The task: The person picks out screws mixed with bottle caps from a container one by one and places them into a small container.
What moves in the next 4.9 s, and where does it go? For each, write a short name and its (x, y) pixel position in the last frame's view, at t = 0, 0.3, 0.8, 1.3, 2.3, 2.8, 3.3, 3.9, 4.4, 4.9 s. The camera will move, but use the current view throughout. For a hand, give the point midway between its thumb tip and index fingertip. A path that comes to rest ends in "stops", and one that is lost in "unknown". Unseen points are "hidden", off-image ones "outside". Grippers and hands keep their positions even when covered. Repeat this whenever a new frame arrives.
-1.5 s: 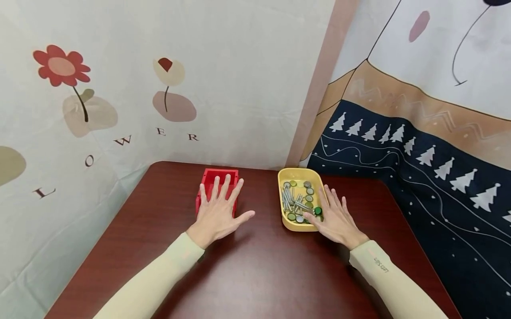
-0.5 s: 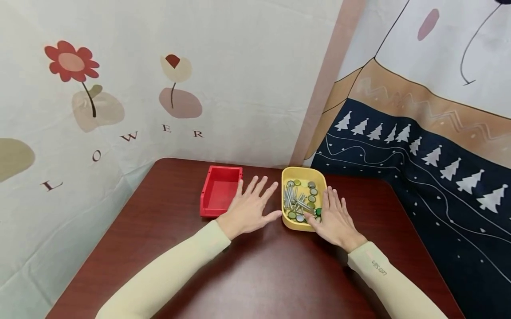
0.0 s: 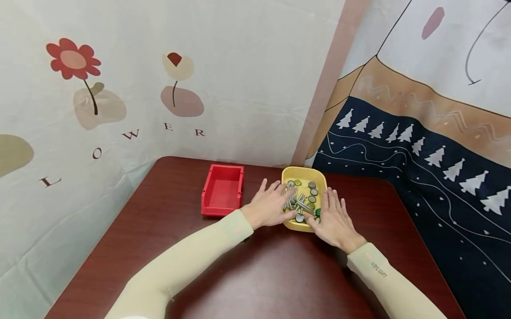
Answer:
silver screw: hidden hidden hidden hidden hidden hidden (306, 190) (302, 187) (286, 185) (263, 180)
left hand: (289, 201) (292, 198) (294, 201) (302, 204) (303, 203) (300, 201) (302, 194) (300, 184) (288, 178) (262, 173)

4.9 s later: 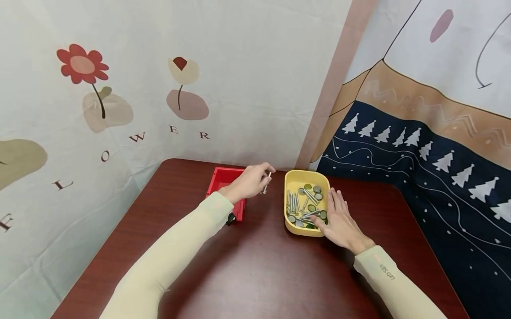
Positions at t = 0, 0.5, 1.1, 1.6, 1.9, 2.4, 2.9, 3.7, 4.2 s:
silver screw: (267, 183) (247, 179) (233, 180) (233, 184) (233, 189) (234, 196) (239, 193) stops
left hand: (266, 176) (246, 174) (229, 178) (229, 182) (229, 185) (228, 186) (230, 182) (257, 180) (286, 191)

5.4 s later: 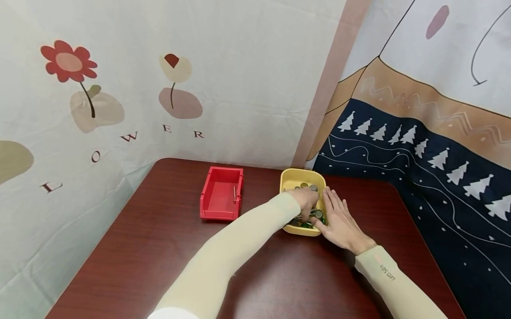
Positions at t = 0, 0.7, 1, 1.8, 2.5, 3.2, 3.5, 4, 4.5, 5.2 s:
silver screw: hidden hidden hidden hidden (296, 189) (279, 183) (263, 183) (244, 180) (231, 183) (227, 191)
left hand: (302, 215) (302, 212) (296, 209) (294, 202) (291, 194) (276, 184) (263, 181) (243, 177) (228, 179) (224, 187)

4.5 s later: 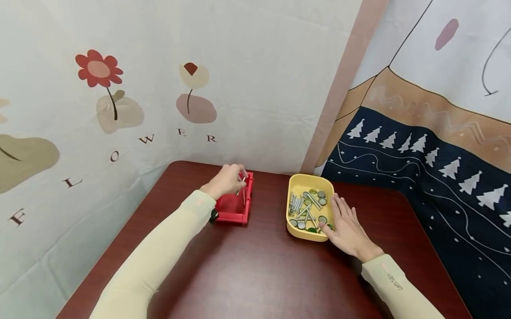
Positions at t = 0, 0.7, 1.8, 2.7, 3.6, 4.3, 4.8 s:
silver screw: (241, 185) (237, 193) (238, 198) hidden (239, 198) stops
left hand: (239, 182) (234, 189) (235, 184) (252, 181) (288, 194) (314, 199) (310, 203)

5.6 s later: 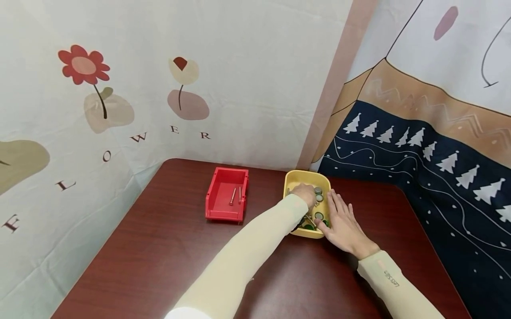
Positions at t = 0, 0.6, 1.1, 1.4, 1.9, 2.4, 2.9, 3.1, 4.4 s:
silver screw: hidden hidden hidden hidden (304, 200) (299, 198) (291, 197) (288, 197) (261, 192)
left hand: (304, 205) (303, 204) (300, 203) (298, 203) (299, 202) (295, 200) (288, 196) (286, 195) (259, 187)

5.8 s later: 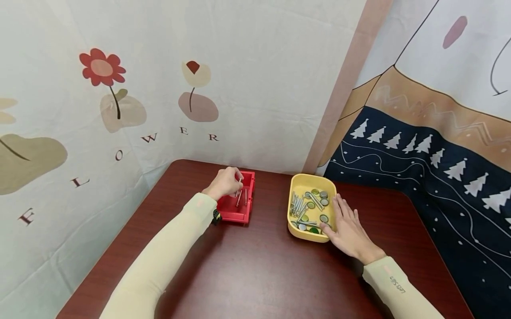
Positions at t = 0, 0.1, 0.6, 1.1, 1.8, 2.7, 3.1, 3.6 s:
left hand: (234, 182) (233, 184) (235, 190) (236, 187) (249, 179) (277, 186) (291, 192) (304, 200)

